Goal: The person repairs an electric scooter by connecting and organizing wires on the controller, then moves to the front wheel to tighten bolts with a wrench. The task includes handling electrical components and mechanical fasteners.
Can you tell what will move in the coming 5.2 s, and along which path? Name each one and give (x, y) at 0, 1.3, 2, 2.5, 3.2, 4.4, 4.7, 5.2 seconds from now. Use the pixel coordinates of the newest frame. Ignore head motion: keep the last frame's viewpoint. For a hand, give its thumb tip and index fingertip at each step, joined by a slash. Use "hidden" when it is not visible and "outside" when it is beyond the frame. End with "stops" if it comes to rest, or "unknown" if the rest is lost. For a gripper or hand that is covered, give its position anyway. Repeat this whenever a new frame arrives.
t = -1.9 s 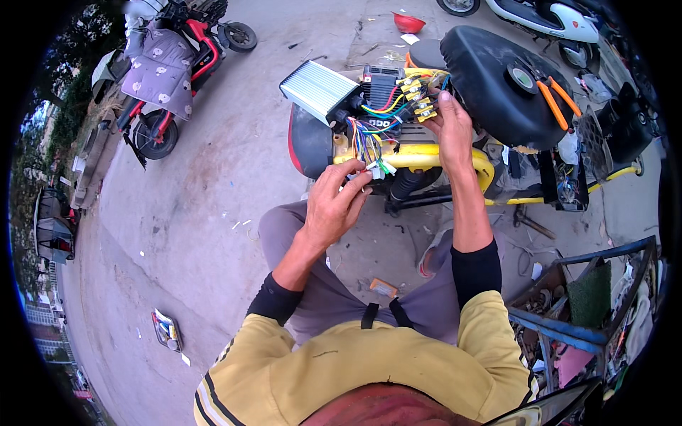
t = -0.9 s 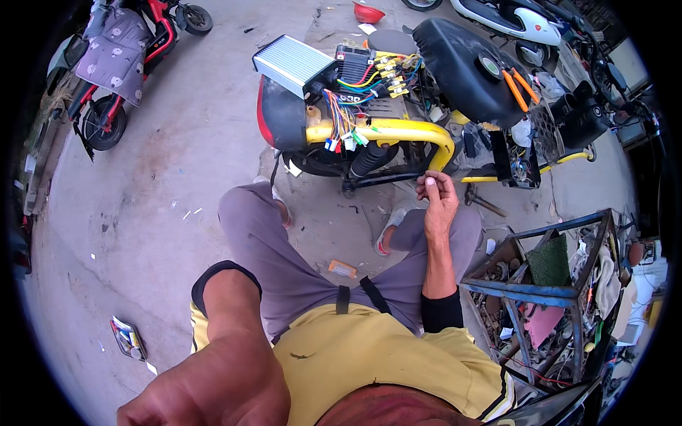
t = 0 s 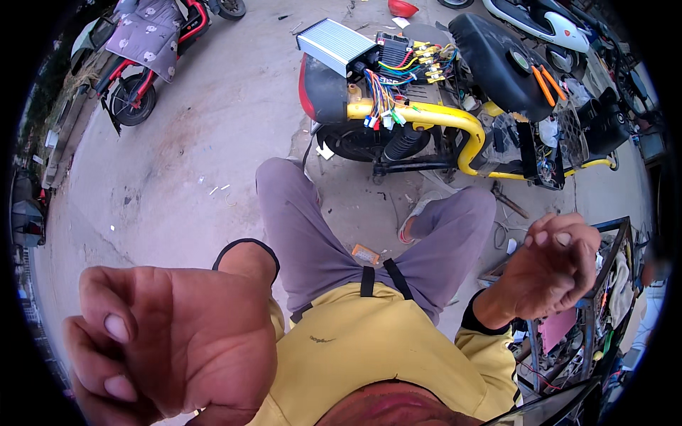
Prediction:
black-framed eyeglasses: hidden (537, 50) (525, 52) (519, 50) (519, 50) hidden hidden hidden
right hand: (554, 275)/(569, 232) (553, 91)/(557, 80) (546, 95)/(544, 73) (464, 201)/(475, 206) (442, 213)/(454, 216) (449, 221)/(465, 219) (438, 227)/(452, 226) (478, 239)/(486, 242)

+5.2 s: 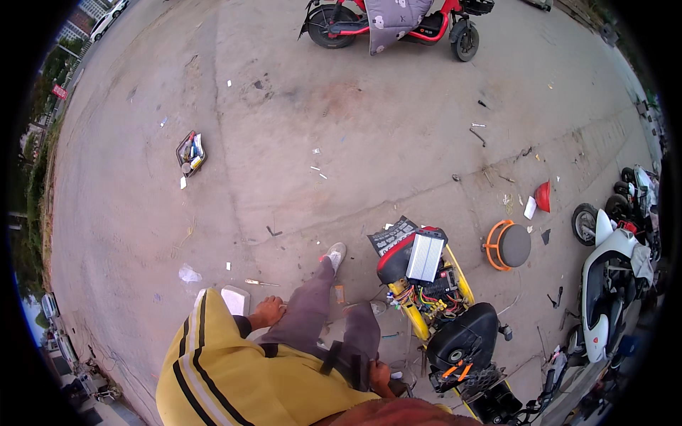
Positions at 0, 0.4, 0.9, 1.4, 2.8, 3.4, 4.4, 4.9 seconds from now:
red electric scooter with purple cover: (396, 21) (396, 21) (396, 21) (396, 21) (396, 21) (396, 21) (396, 21) outside
left hand: (284, 306)/(281, 300) (290, 256)/(294, 246) (232, 251)/(248, 179) (245, 183)/(250, 147) (345, 69)/(373, 60) (406, 25)/(420, 27) outside outside
right hand: (368, 360)/(370, 364) (375, 301)/(376, 306) (289, 211)/(285, 208) (269, 179)/(271, 173) (489, 185)/(485, 198) (505, 99)/(502, 109) (522, 57)/(520, 64) (528, 51)/(527, 58)

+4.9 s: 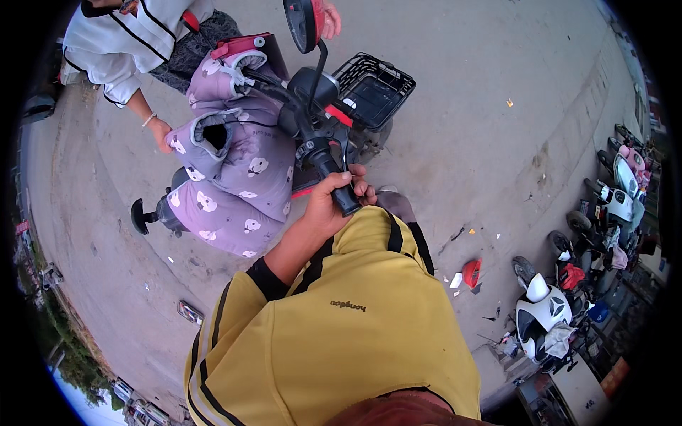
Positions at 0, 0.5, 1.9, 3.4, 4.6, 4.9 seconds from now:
red electric scooter with purple cover: (272, 149) (273, 150) (272, 158) (271, 170) (268, 165) (263, 154)
left hand: (344, 174)/(360, 169) (348, 173)/(343, 169) (334, 183)/(328, 174) (332, 185)/(332, 174) (314, 187)/(321, 173) (314, 178)/(323, 164)
right hand: (427, 292)/(425, 292) (360, 104)/(358, 117) (331, 78)/(330, 95) (332, 108)/(326, 117) (354, 95)/(338, 100) (337, 79)/(326, 84)

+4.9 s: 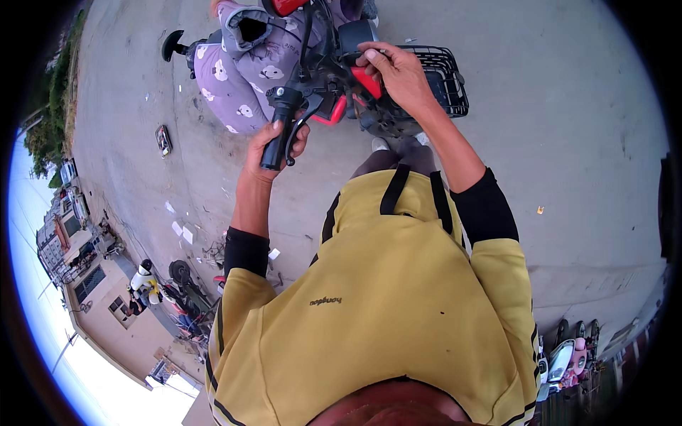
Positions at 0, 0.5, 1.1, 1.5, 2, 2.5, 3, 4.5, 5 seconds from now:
red electric scooter with purple cover: (304, 64) (284, 92) (281, 95) (276, 98) (271, 109) (284, 101) (322, 64) (313, 67) (314, 67)
left hand: (274, 123)/(299, 115) (287, 113)/(309, 108) (288, 112)/(309, 108) (289, 111)/(309, 110) (288, 111)/(310, 110) (296, 120)/(288, 108) (266, 142)/(255, 120) (226, 150)/(217, 136) (219, 137)/(206, 126)
right hand: (368, 54)/(359, 51) (368, 49)/(361, 46) (351, 43)/(350, 43) (348, 44)/(348, 45) (349, 47)/(349, 47) (351, 57)/(349, 53) (335, 107)/(331, 87) (447, 126)/(459, 103) (433, 154)/(455, 136)

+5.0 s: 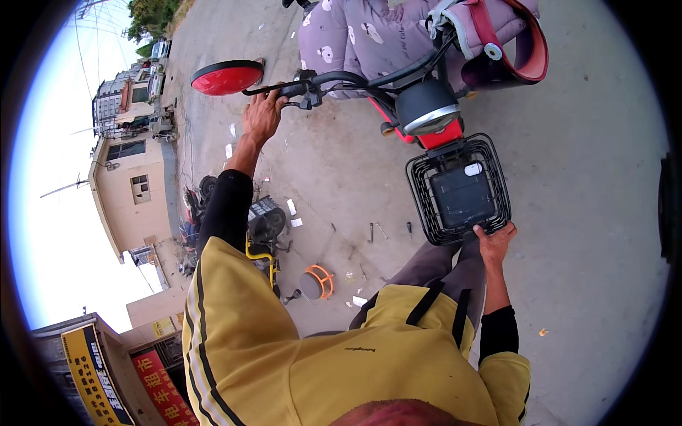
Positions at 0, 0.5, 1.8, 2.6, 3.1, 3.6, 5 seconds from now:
thin black brake cable: (346, 88) (346, 88) (332, 82) (342, 81) (342, 87) (359, 91) (370, 90)
red electric scooter with purple cover: (405, 80) (402, 83) (438, 94) (438, 103) (426, 94) (415, 98) (407, 112)
left hand: (286, 99)/(280, 83) (289, 103)/(274, 93) (335, 79)/(332, 78) (333, 80)/(334, 81) (329, 92)/(326, 95) (358, 90)/(367, 92) (363, 92)/(367, 91)
right hand: (476, 226)/(506, 221) (471, 230)/(504, 226) (441, 231)/(475, 235) (439, 236)/(471, 235) (438, 236)/(469, 235) (449, 239)/(480, 238) (440, 242)/(469, 244)

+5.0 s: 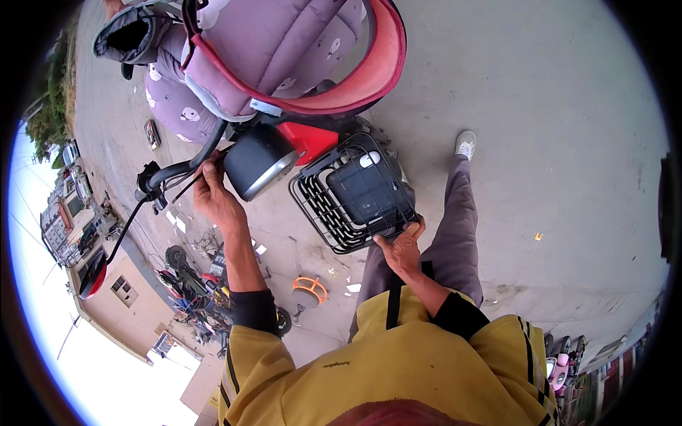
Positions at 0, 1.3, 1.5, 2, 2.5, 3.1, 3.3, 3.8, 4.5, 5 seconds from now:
thin black brake cable: (198, 177) (384, 66) (388, 65) (472, 122) (517, 50) stops
left hand: (206, 164)/(211, 156) (211, 197)/(195, 177) (214, 204)/(196, 183) (204, 206)/(181, 188) (214, 245)/(213, 243) (434, 346)/(436, 346) (445, 312)/(444, 312) (408, 162)/(408, 160) (401, 175)/(384, 186) (391, 173)/(377, 178)
right hand: (377, 238)/(409, 224) (306, 120)/(300, 113) (316, 129)/(317, 126) (471, 119)/(471, 122) (445, 177)/(439, 183) (462, 269)/(458, 277) (457, 222)/(453, 231) (393, 152)/(393, 148) (397, 184)/(393, 169) (390, 186)/(387, 170)

